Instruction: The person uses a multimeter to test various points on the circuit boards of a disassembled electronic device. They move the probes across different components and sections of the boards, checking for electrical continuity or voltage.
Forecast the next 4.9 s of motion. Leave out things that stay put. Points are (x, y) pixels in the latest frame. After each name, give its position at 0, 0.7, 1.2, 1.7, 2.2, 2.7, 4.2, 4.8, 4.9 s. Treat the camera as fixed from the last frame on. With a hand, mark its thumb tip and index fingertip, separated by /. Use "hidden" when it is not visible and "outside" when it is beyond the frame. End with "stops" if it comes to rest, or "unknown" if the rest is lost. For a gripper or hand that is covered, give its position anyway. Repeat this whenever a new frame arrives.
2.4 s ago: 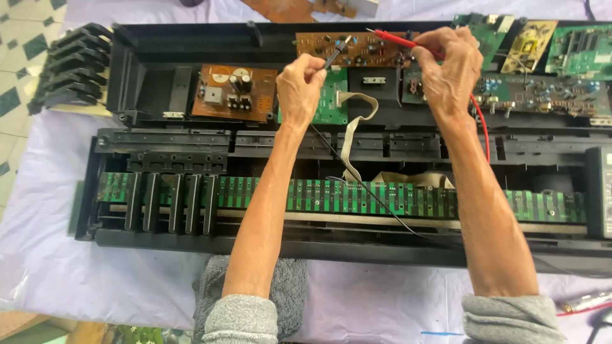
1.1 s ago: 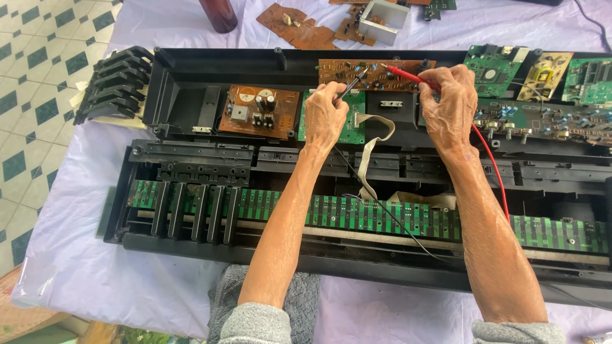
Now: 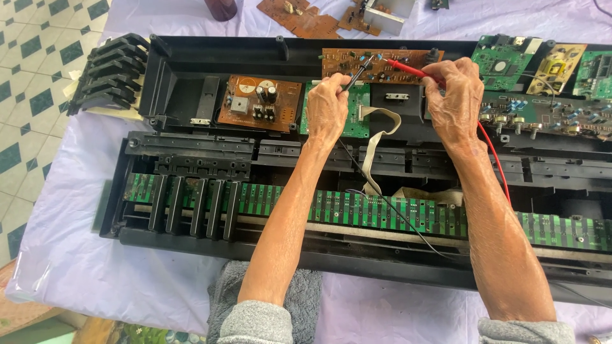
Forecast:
red multimeter probe: (411, 70) (412, 77) (412, 76) (411, 78) (410, 78) (412, 80) (402, 82) (411, 80) (414, 80)
left hand: (342, 93)/(350, 81) (344, 98)/(351, 88) (343, 97)/(353, 88) (343, 98)/(351, 87) (343, 99)/(352, 88) (341, 98)/(346, 90) (333, 96)/(337, 89) stops
right hand: (426, 79)/(423, 71) (428, 82)/(428, 75) (427, 83)/(428, 75) (425, 85)/(427, 77) (424, 86)/(425, 79) (421, 89)/(426, 82) (415, 89)/(418, 85) (424, 86)/(427, 82) (429, 85)/(430, 84)

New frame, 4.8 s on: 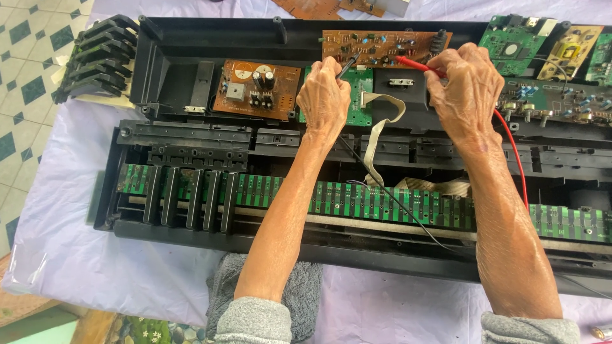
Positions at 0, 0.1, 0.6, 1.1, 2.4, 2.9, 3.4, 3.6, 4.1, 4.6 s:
red multimeter probe: (416, 64) (419, 64) (426, 71) (437, 66) (434, 59) (439, 62) (432, 71) (428, 74) (420, 74) (417, 74)
black multimeter probe: (346, 67) (346, 67) (346, 68) (346, 67) (367, 68) stops
left hand: (332, 83)/(338, 76) (332, 84)/(337, 75) (332, 82)/(337, 73) (332, 83)/(338, 76) (353, 79)/(359, 73) stops
right hand: (430, 71)/(433, 67) (434, 70)/(436, 69) (442, 78)/(443, 75) (454, 71)/(453, 69) (456, 66)/(457, 62) (459, 68)/(458, 65) (446, 83)/(449, 75) (441, 91)/(441, 82) (429, 94)/(427, 101) (424, 94)/(421, 98)

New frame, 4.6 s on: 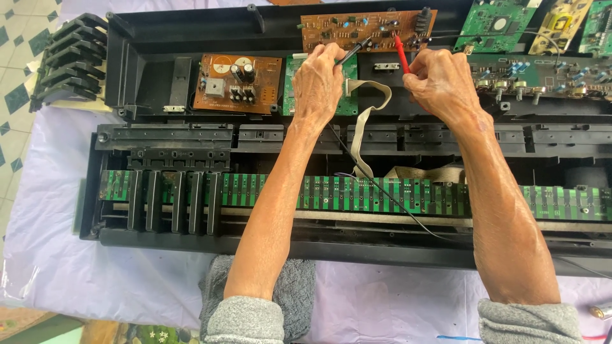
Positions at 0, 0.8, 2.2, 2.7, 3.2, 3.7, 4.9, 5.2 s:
red multimeter probe: (403, 56) (409, 52) (413, 63) (411, 62) (413, 59) (420, 46) (401, 43) (397, 45)
black multimeter probe: (348, 55) (349, 54) (348, 55) (348, 56) (349, 55) (349, 54) (340, 52) (332, 50)
left hand: (335, 67)/(342, 59) (334, 67)/(341, 59) (334, 66)/(341, 59) (333, 67)/(341, 59) (332, 68)/(341, 58) (334, 67)/(340, 59) (327, 67)/(333, 56) (319, 68)/(322, 58)
right hand: (411, 77)/(409, 82) (423, 72)/(421, 66) (429, 74)/(425, 68) (426, 75)/(424, 68) (426, 72)/(424, 67) (432, 59)/(436, 55) (418, 59)/(416, 57) (414, 62)/(413, 61)

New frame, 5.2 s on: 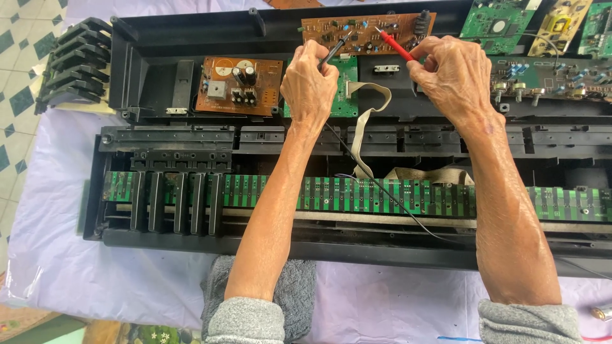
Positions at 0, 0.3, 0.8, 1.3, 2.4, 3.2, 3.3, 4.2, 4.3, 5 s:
red multimeter probe: (397, 47) (395, 48) (393, 49) (394, 50) (392, 50) (395, 55) (395, 58) (403, 64) (403, 63) (410, 62)
right hand: (414, 64)/(413, 63) (413, 64)/(411, 63) (410, 67)/(408, 65) (411, 66)/(409, 63) (409, 68)/(408, 64) (411, 66)/(412, 65) (415, 71)/(412, 67) (429, 76)/(421, 69) (429, 77)/(421, 70) (426, 73)/(424, 70)

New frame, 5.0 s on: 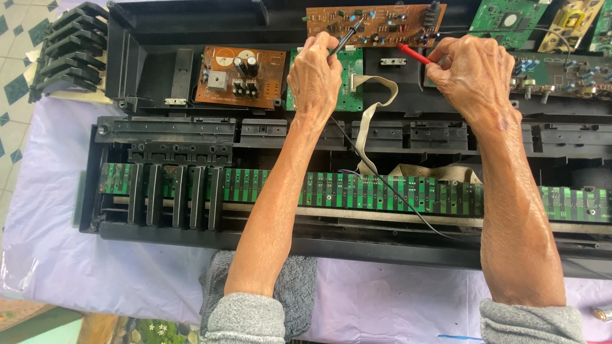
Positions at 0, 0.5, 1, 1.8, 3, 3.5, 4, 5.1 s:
red multimeter probe: (417, 55) (415, 52) (413, 52) (411, 50) (399, 53) (398, 49) (397, 47) (385, 49)
black multimeter probe: (342, 42) (343, 41) (343, 42) (342, 45) (330, 50) stops
left hand: (331, 57)/(334, 49) (331, 57)/(334, 49) (332, 57)/(334, 48) (329, 60)/(334, 52) (318, 68)/(321, 58) stops
right hand: (433, 67)/(431, 64) (436, 65)/(431, 62) (431, 62)/(429, 57) (433, 62)/(427, 56) (420, 66)/(415, 62) (415, 62)/(415, 61) (420, 64)/(413, 58) (404, 63)/(402, 54)

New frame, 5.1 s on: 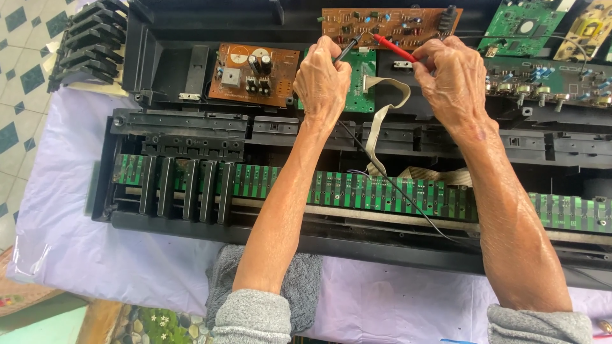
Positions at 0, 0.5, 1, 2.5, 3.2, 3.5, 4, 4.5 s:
red multimeter probe: (398, 51) (395, 50) (407, 44) (402, 48) (410, 35) (431, 33) (431, 36) (424, 39)
right hand: (416, 65)/(415, 57) (417, 64)/(415, 58) (430, 61)/(424, 54) (423, 63)/(419, 55) (437, 51)/(433, 44) (458, 49)/(453, 45) (456, 53)/(453, 48) (455, 58)/(446, 51)

